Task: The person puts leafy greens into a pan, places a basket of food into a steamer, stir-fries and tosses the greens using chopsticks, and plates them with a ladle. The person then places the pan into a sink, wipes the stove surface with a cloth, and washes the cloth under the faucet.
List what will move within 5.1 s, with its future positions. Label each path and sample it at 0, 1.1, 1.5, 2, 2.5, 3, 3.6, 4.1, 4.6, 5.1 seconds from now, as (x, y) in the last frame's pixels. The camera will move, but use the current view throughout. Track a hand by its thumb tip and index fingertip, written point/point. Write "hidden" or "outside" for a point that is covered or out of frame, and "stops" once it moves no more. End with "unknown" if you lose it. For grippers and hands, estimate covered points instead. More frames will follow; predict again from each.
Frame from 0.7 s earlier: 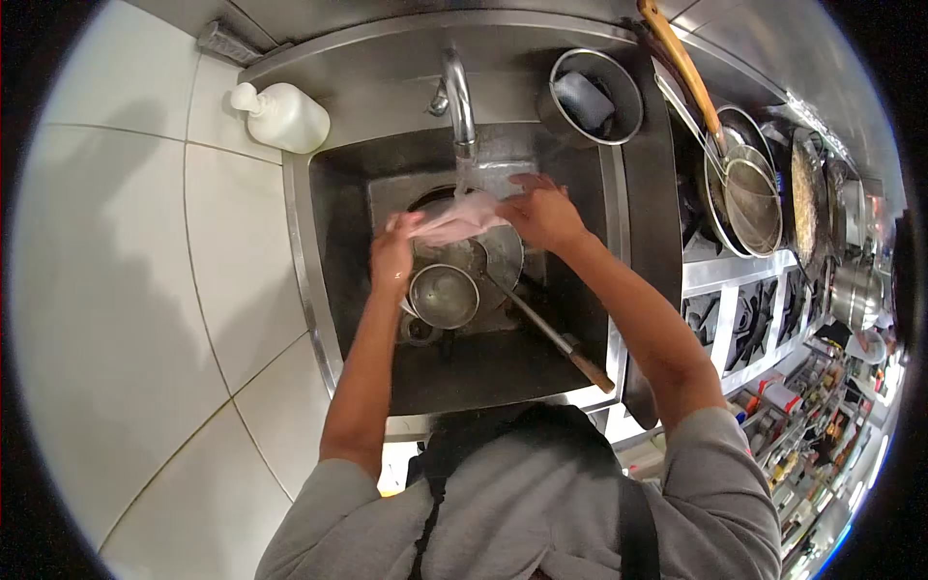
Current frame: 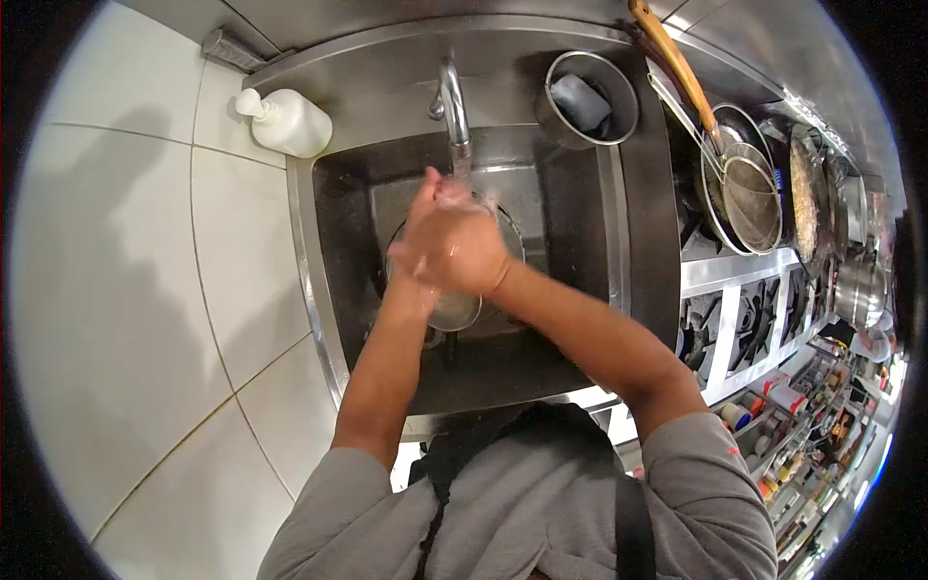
pink cloth: (455, 194) (436, 200) (444, 196) (453, 193) (455, 232) (446, 202) (490, 220) (401, 186) (437, 215) (440, 196)
left hand: (422, 167)/(456, 174) (422, 188)/(440, 181) (428, 188)/(448, 180) (443, 189)/(459, 187) (424, 216)/(432, 211) (353, 178)/(388, 173) (469, 155)/(491, 159) (329, 152)/(346, 153) (423, 198)/(450, 195) (435, 188)/(454, 186)
right hand: (413, 240)/(426, 231) (423, 225)/(432, 204) (428, 222)/(441, 211) (439, 207)/(451, 210) (482, 201)/(499, 192) (495, 161)/(499, 145) (464, 154)/(474, 163) (489, 200)/(488, 191) (414, 237)/(429, 235) (430, 202)/(444, 195)

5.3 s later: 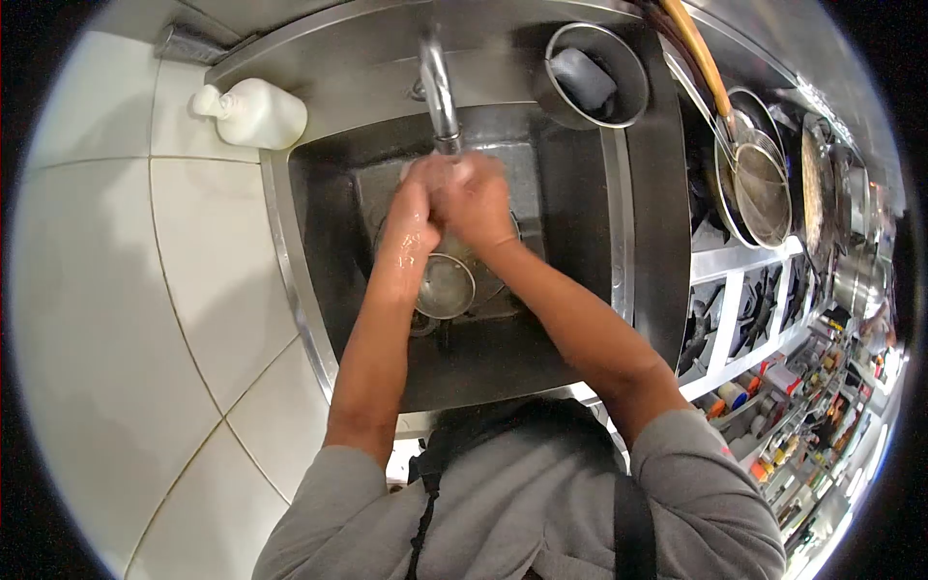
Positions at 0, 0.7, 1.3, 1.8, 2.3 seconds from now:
pink cloth: (455, 171) (450, 167) (434, 212) (468, 247) (449, 199)
left hand: (438, 166)/(445, 167) (430, 151)/(442, 156) (425, 193)/(444, 189) (452, 239)/(462, 223) (464, 216)/(455, 198)
right hand: (450, 164)/(451, 163) (434, 170)/(441, 179) (417, 258)/(433, 250) (455, 198)/(466, 204) (486, 178)/(480, 153)

